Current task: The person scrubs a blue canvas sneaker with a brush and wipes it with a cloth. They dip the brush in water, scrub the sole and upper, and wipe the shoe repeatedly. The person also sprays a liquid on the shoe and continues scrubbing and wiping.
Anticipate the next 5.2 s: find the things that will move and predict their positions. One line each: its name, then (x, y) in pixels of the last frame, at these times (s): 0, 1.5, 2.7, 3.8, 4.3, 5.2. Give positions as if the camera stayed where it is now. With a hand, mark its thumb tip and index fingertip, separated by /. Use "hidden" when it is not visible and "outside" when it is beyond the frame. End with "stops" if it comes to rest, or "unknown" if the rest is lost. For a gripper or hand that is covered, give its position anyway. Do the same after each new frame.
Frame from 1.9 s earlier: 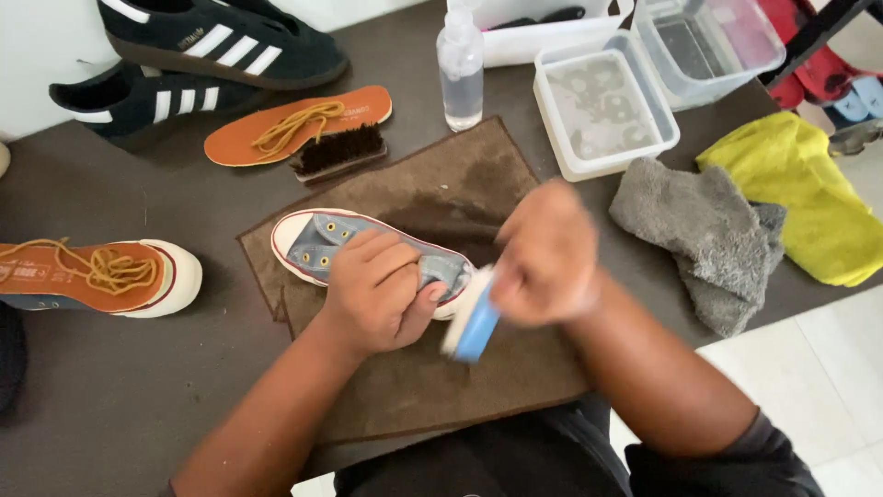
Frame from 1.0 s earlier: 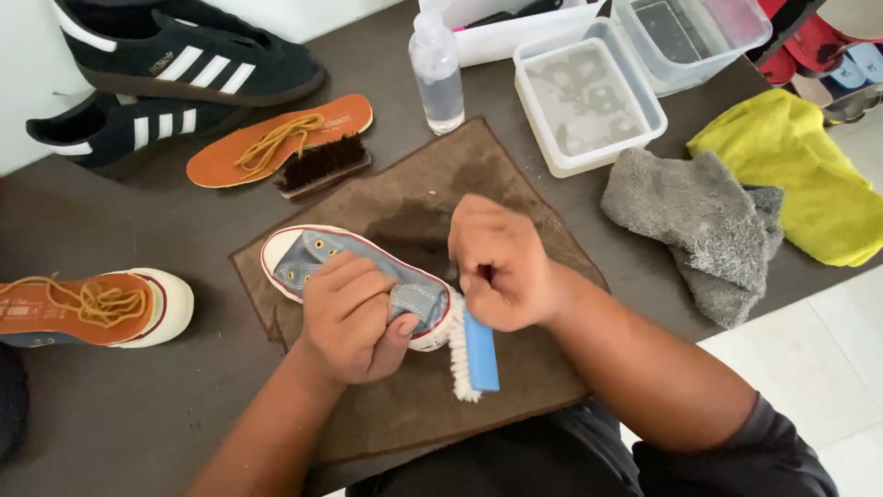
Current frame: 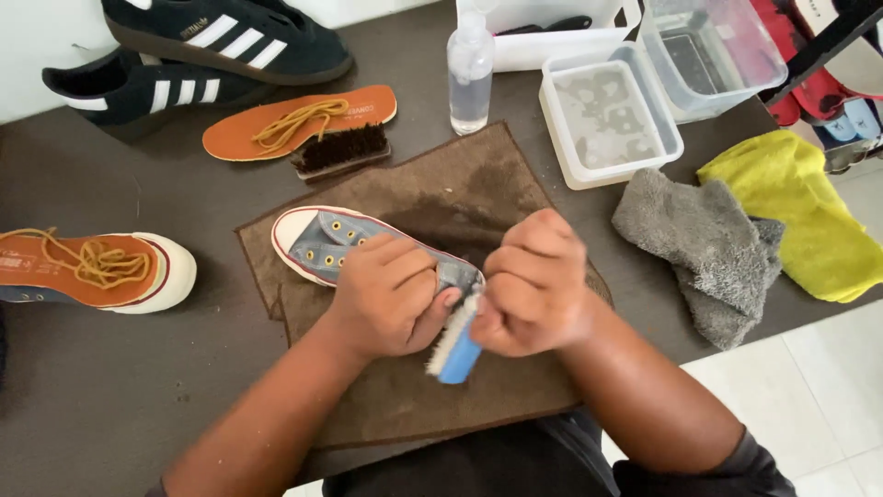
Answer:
blue and red scrub brush: (462, 334) (506, 265) (484, 300) (501, 279) (463, 332) (472, 295)
right hand: (494, 278)/(515, 295) (530, 228)/(548, 243) (505, 261)/(523, 279) (516, 233)/(534, 248) (488, 272)/(506, 287) (497, 258)/(515, 271)

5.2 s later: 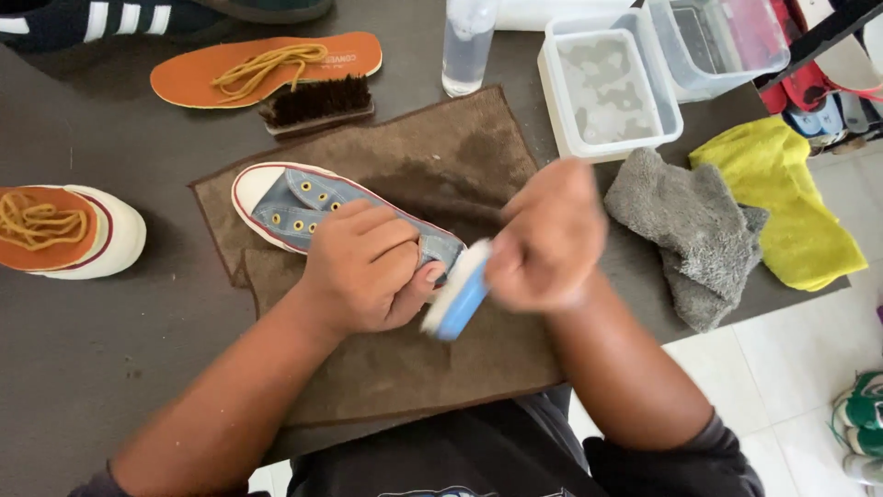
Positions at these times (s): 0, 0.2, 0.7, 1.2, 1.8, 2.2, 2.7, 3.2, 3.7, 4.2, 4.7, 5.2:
blue canvas sneaker: (346, 225) (350, 231) (348, 227) (346, 231) (342, 236) (337, 232) (315, 252) (324, 258) (342, 256) (360, 248) (348, 251) (268, 267)
blue and red scrub brush: (469, 280) (484, 274) (467, 284) (479, 267) (465, 313) (439, 320) (501, 165) (478, 166) (481, 177) (475, 173) stops
gray fluffy cloth: (690, 232) (690, 232) (690, 232) (690, 232) (690, 232) (690, 232) (690, 232) (690, 232) (690, 232) (681, 225) (676, 232) (456, 292)
left hand: (432, 273)/(402, 273) (432, 273)/(402, 276) (431, 273)/(400, 275) (425, 279)/(395, 283) (419, 276)/(390, 280) (435, 274)/(404, 273) (391, 306)/(366, 295) (389, 328)/(366, 313) (399, 332)/(370, 318) (400, 326)/(376, 312) (404, 329)/(376, 310) (333, 324)/(330, 305)
right hand: (500, 242)/(515, 256) (506, 238)/(524, 255) (500, 245)/(513, 255) (492, 224)/(504, 237) (475, 250)/(490, 256) (457, 279)/(484, 290) (540, 181)/(538, 191) (488, 206)/(491, 200) (511, 224)/(506, 190) (655, 265)/(679, 201) (682, 242)/(689, 209) (502, 370)/(533, 250)

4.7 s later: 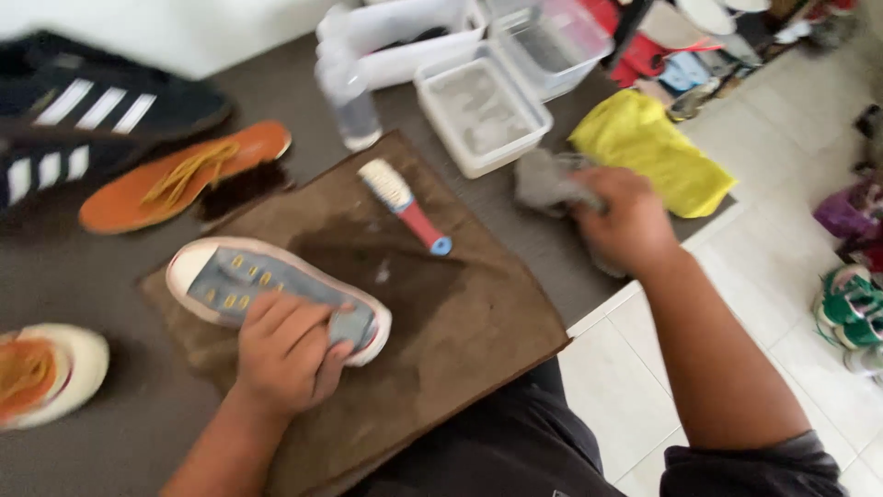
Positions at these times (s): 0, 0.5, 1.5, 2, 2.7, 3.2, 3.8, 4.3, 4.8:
blue canvas sneaker: (279, 297) (205, 330) (158, 344) (192, 320) (194, 310) (260, 301) (276, 288) (237, 299) (190, 307)
blue and red scrub brush: (406, 207) (406, 207) (406, 207) (406, 207) (406, 207) (406, 207) (406, 207) (389, 209) (393, 176)
gray fluffy cloth: (568, 196) (366, 291) (258, 347) (313, 301) (300, 300) (494, 231) (591, 190) (597, 196) (597, 196)
left hand: (346, 347)/(323, 342) (272, 358)/(274, 348) (253, 341)/(262, 332) (277, 326)/(298, 321) (266, 328)/(286, 314) (313, 334)/(311, 324) (324, 318)/(313, 321) (297, 331)/(298, 333) (249, 314)/(265, 329)
right hand: (576, 203)/(569, 175) (409, 341)/(410, 241) (313, 399)/(290, 301) (330, 267)/(319, 264) (316, 306)/(322, 263) (533, 205)/(519, 184) (571, 201)/(589, 164) (401, 237)/(416, 210) (408, 201)/(414, 192)

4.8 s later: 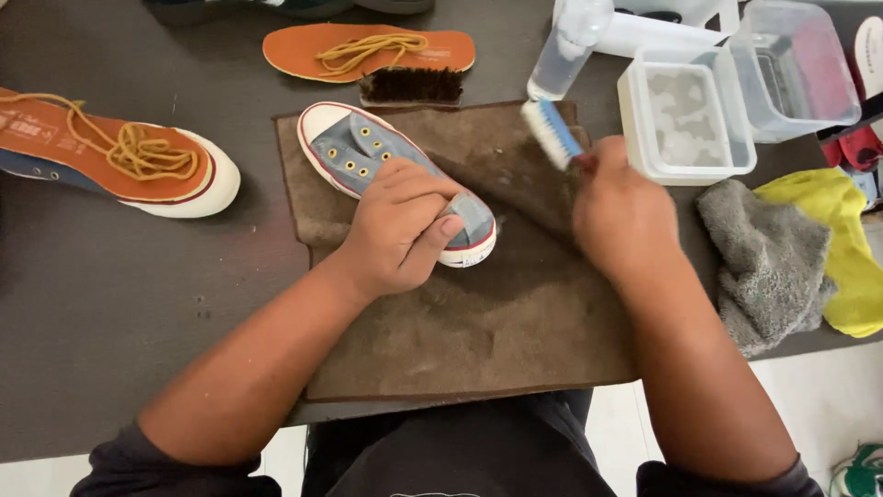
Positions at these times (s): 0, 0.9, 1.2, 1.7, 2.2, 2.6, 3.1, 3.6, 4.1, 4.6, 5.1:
blue canvas sneaker: (397, 181) (438, 182) (445, 182) (462, 187) (466, 179) (446, 174) (431, 169) (433, 169) (435, 174) (428, 168) (434, 182)
blue and red scrub brush: (567, 148) (484, 287) (502, 259) (499, 246) (514, 244) (519, 249) (497, 272) (497, 268) (522, 257) (482, 277) (536, 247)
left hand: (456, 215)/(439, 235) (469, 205)/(450, 233) (473, 211)/(460, 236) (482, 216)/(468, 240) (487, 216)/(468, 239) (498, 215)/(472, 236) (489, 217)/(466, 238) (488, 221)/(465, 241) (487, 218)/(462, 243) (486, 222)/(456, 242) (476, 226)/(451, 249)
right hand: (588, 180)/(601, 174) (518, 231)/(540, 246) (568, 192)/(568, 222) (552, 181)/(558, 206) (555, 182)/(564, 212) (570, 198)/(589, 236) (543, 228)/(553, 256) (557, 212)/(574, 255) (567, 209)/(577, 243) (543, 221)/(555, 253) (570, 196)/(577, 228)

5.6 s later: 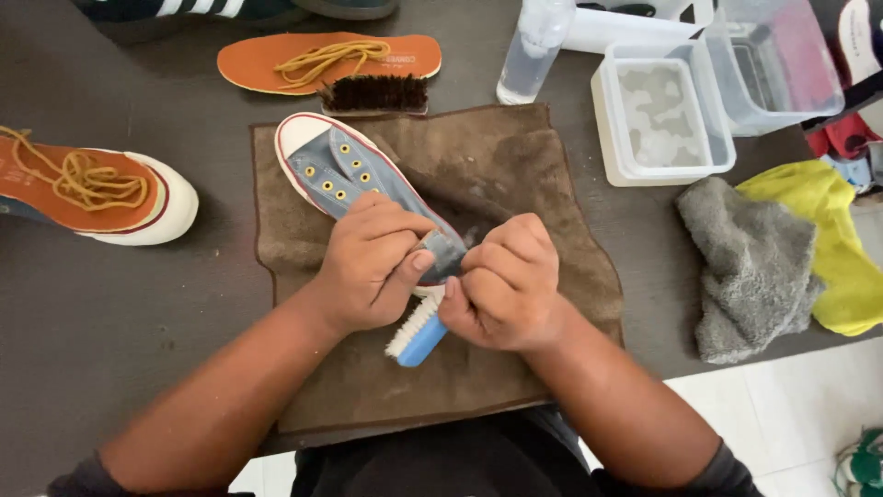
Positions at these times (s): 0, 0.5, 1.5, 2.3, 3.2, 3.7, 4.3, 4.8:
blue and red scrub brush: (428, 323) (513, 252) (497, 261) (447, 310) (461, 279) (496, 262) (460, 285) (472, 269)
right hand: (480, 255)/(500, 284) (547, 215)/(558, 249) (534, 220)/(551, 258) (491, 234)/(505, 265) (509, 220)/(519, 250) (525, 211)/(538, 246) (500, 238)/(515, 268) (524, 218)/(534, 253)

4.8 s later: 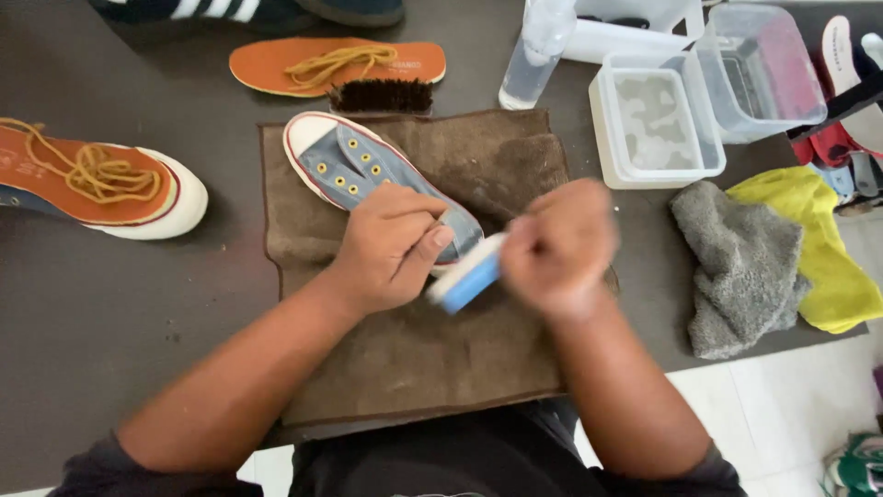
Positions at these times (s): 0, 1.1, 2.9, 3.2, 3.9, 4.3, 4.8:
blue canvas sneaker: (382, 191) (385, 200) (413, 207) (373, 201) (361, 203) stops
blue and red scrub brush: (480, 268) (548, 184) (522, 188) stops
gray fluffy cloth: (742, 265) (742, 265) (767, 280) (422, 277) (449, 286) (487, 257) (446, 266)
left hand: (444, 226)/(422, 258) (442, 244)/(416, 272) (451, 253)/(440, 258) (420, 277)/(441, 234) (429, 248)/(426, 268) (411, 238)/(417, 264) (406, 247)/(408, 271)
right hand: (532, 219)/(540, 252) (587, 163)/(573, 192) (757, 290)/(792, 246) (413, 327)/(481, 210) (427, 286)/(464, 285) (503, 245)/(498, 215) (458, 230)/(462, 258)

